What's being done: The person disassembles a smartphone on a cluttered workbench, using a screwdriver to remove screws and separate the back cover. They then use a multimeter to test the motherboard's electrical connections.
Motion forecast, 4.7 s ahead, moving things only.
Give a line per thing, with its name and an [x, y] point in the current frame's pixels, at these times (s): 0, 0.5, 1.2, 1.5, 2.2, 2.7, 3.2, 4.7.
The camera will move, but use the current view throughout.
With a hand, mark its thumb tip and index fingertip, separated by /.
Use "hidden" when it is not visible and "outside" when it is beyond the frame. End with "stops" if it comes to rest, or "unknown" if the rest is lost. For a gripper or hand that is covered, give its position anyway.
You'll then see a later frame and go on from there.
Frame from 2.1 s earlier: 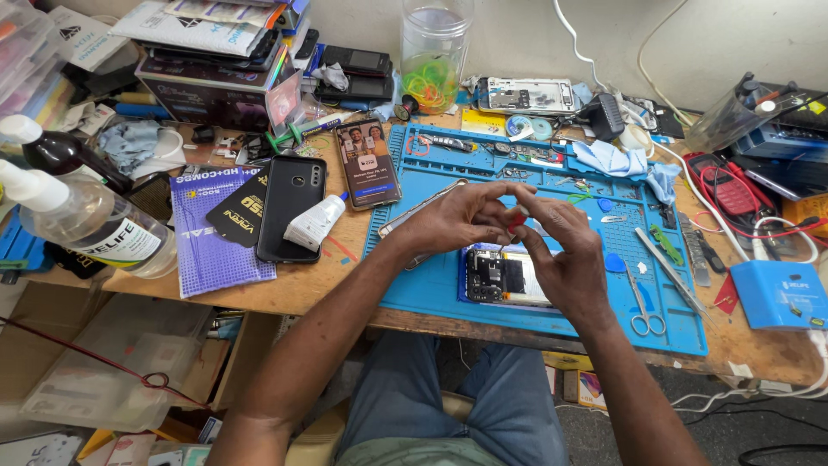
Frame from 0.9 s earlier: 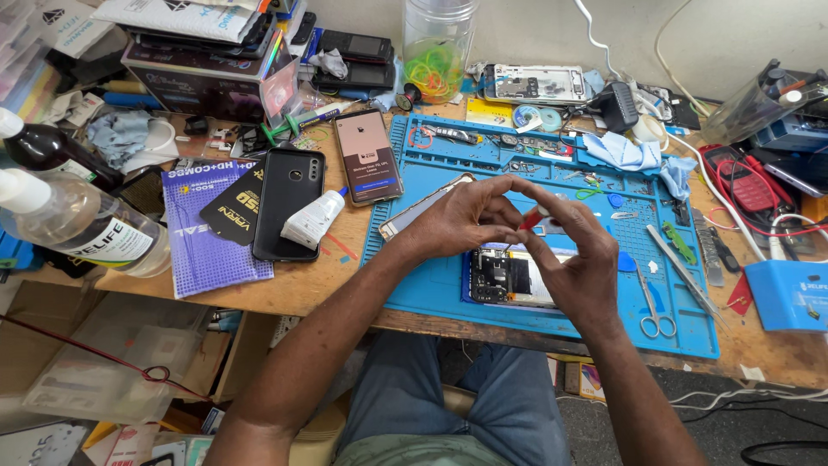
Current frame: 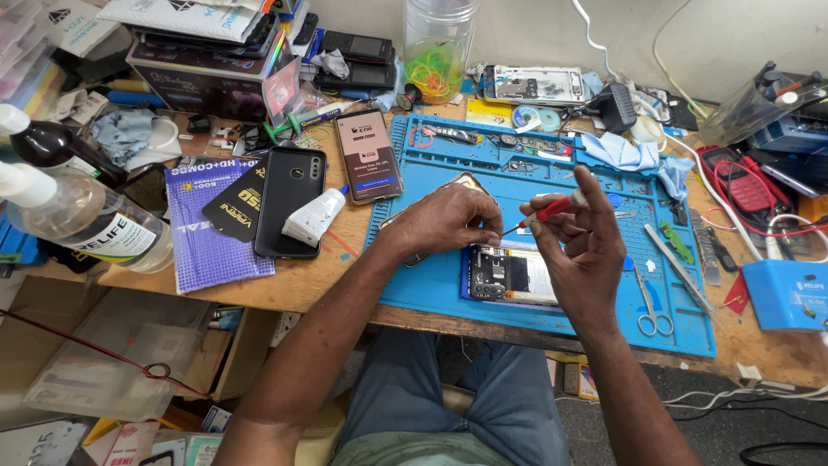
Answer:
red-handled screwdriver: [549, 211] [546, 263] [535, 268] [524, 270] [516, 267] [513, 268] [514, 273] [551, 249]
left hand: [499, 246]/[499, 236] [432, 218]/[436, 215] [466, 299]/[489, 239] [467, 300]/[490, 239] [494, 283]/[521, 235] [500, 285]/[508, 234] [503, 288]/[508, 241] [423, 237]/[433, 230]
right hand: [535, 224]/[583, 168] [533, 279]/[564, 229] [520, 285]/[548, 237] [510, 289]/[533, 242] [507, 279]/[506, 241] [512, 278]/[514, 235] [512, 285]/[511, 249] [540, 257]/[565, 214]

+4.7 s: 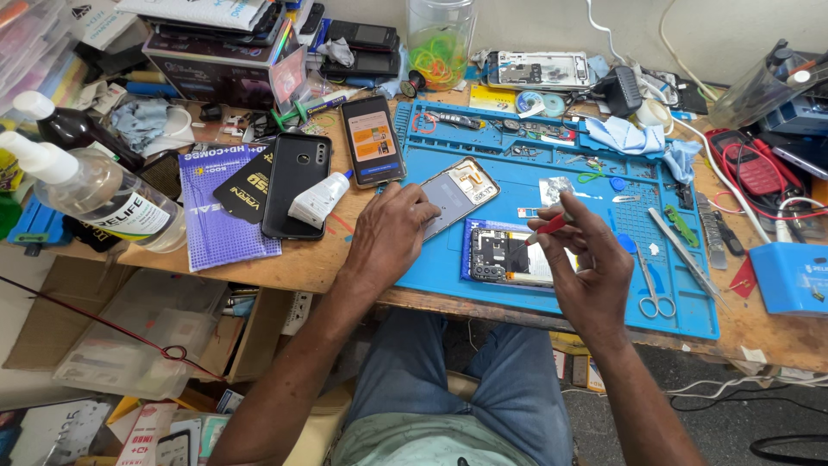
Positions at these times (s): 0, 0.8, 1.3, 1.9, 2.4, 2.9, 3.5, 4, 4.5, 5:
red-handled screwdriver: [550, 227] [535, 222] [530, 222] [532, 217] [529, 219] [536, 218] [536, 221] [550, 220] [539, 222] [527, 223]
left hand: [425, 219]/[435, 212] [493, 288]/[490, 214] [521, 237]/[523, 188] [528, 237]/[531, 193] [528, 241]/[540, 199] [491, 223]/[510, 189] [465, 238]/[470, 216] [502, 258]/[499, 226] [497, 281]/[495, 222] [492, 256]/[501, 212]
right hand: [540, 236]/[563, 191] [518, 234]/[534, 194] [517, 238]/[523, 190] [525, 231]/[534, 187] [525, 230]/[531, 189] [524, 233]/[537, 183] [519, 243]/[538, 182] [535, 236]/[567, 177] [527, 241]/[546, 185] [516, 244]/[529, 186]

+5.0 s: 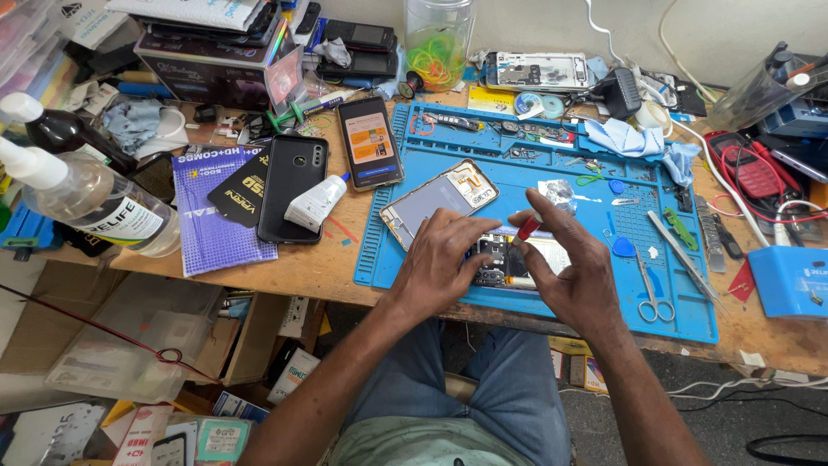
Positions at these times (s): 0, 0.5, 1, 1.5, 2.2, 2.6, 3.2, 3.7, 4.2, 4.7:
red-handled screwdriver: [527, 229] [523, 227] [539, 225] [547, 229] [535, 252] [537, 254] [532, 272] [575, 256] [596, 258] [618, 273]
black motherboard cover plate: [493, 260] [493, 260] [493, 260] [493, 260] [495, 260] [493, 260] [489, 259] [532, 232] [557, 236] [583, 244]
left hand: [491, 261]/[500, 218] [517, 254]/[521, 197] [494, 270]/[497, 233] [494, 295]/[494, 223] [494, 295]/[489, 221] [494, 295]/[489, 221] [483, 262]/[493, 208] [448, 259]/[450, 231] [437, 256]/[447, 240] [436, 260]/[453, 247]
right hand: [515, 250]/[529, 192] [517, 245]/[535, 190] [527, 242]/[553, 190] [539, 255]/[533, 230] [507, 270]/[523, 253] [507, 273]/[524, 248] [512, 250]/[524, 251] [560, 227]/[557, 235] [588, 232]/[584, 240] [617, 245]/[611, 248]

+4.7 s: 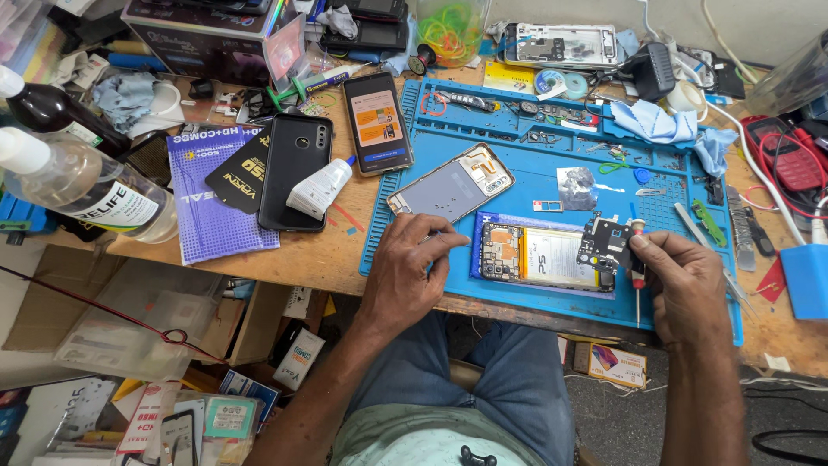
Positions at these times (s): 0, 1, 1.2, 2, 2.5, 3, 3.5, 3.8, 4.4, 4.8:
red-handled screwdriver: [638, 271] [638, 273] [637, 274] [608, 262] [579, 191] [576, 191] [596, 193] [595, 203] [592, 203] [584, 199]
black motherboard cover plate: [605, 243] [611, 245] [610, 246] [577, 230] [547, 174] [541, 167] [566, 172] [563, 182] [563, 181] [560, 175]
left hand: [445, 254]/[465, 241] [457, 272]/[483, 254] [458, 274]/[483, 255] [499, 227]/[501, 205] [491, 106]/[487, 106] [517, 144]/[511, 138] [505, 134]/[502, 121] [505, 142]/[502, 127] [536, 177]/[533, 160] [536, 168]/[531, 155]
right hand: [639, 241]/[632, 243] [641, 244]/[634, 246] [641, 243]/[634, 247] [611, 232]/[603, 233] [566, 160]/[564, 171] [567, 164]/[563, 172] [580, 168]/[578, 178] [575, 177]/[576, 187] [579, 176]/[574, 187] [574, 174]/[565, 180]

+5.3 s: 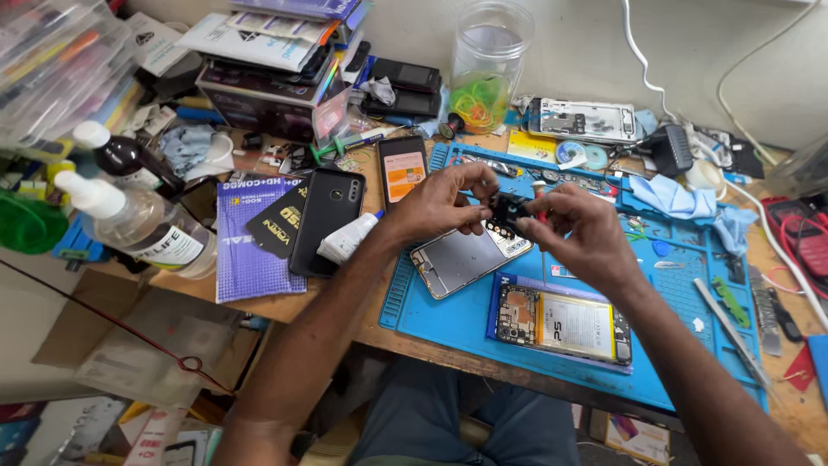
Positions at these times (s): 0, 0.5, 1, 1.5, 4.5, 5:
red-handled screwdriver: [542, 216] [514, 226] [529, 230] [649, 245] [654, 263] [654, 263]
black motherboard cover plate: [508, 214] [488, 228] [489, 226] [608, 252] [615, 251] [615, 251]
left hand: [488, 216]/[492, 199] [474, 224]/[469, 224] [475, 228]/[469, 221] [486, 220]/[485, 207] [499, 271]/[498, 213] outside/[723, 304]
right hand: [524, 229]/[529, 215] [515, 247]/[513, 242] [522, 245]/[529, 246] [634, 258]/[641, 250] unknown

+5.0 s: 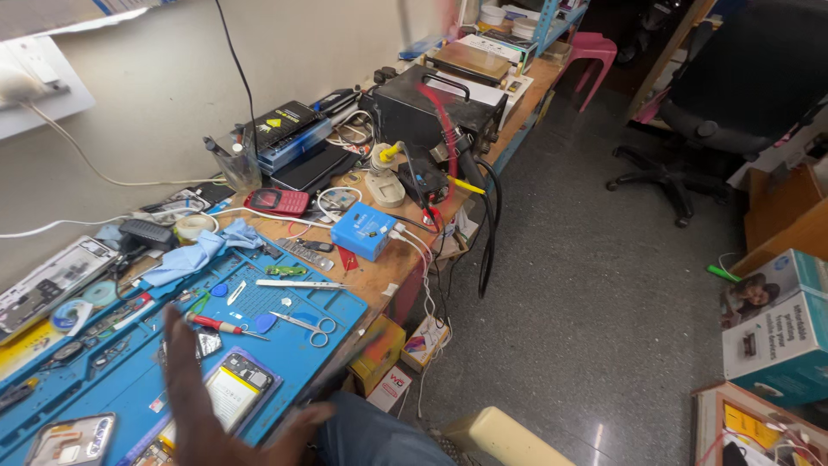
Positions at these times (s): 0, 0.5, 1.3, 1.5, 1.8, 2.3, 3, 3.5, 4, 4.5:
red multimeter probe with lead: hidden [494, 365] [406, 463] [412, 456] outside outside outside outside [253, 434] [213, 424]
black multimeter probe with lead: hidden [498, 397] outside outside outside outside outside outside outside outside
left hand: [327, 401]/[186, 329] [491, 447]/[494, 424] outside outside outside outside outside outside outside outside

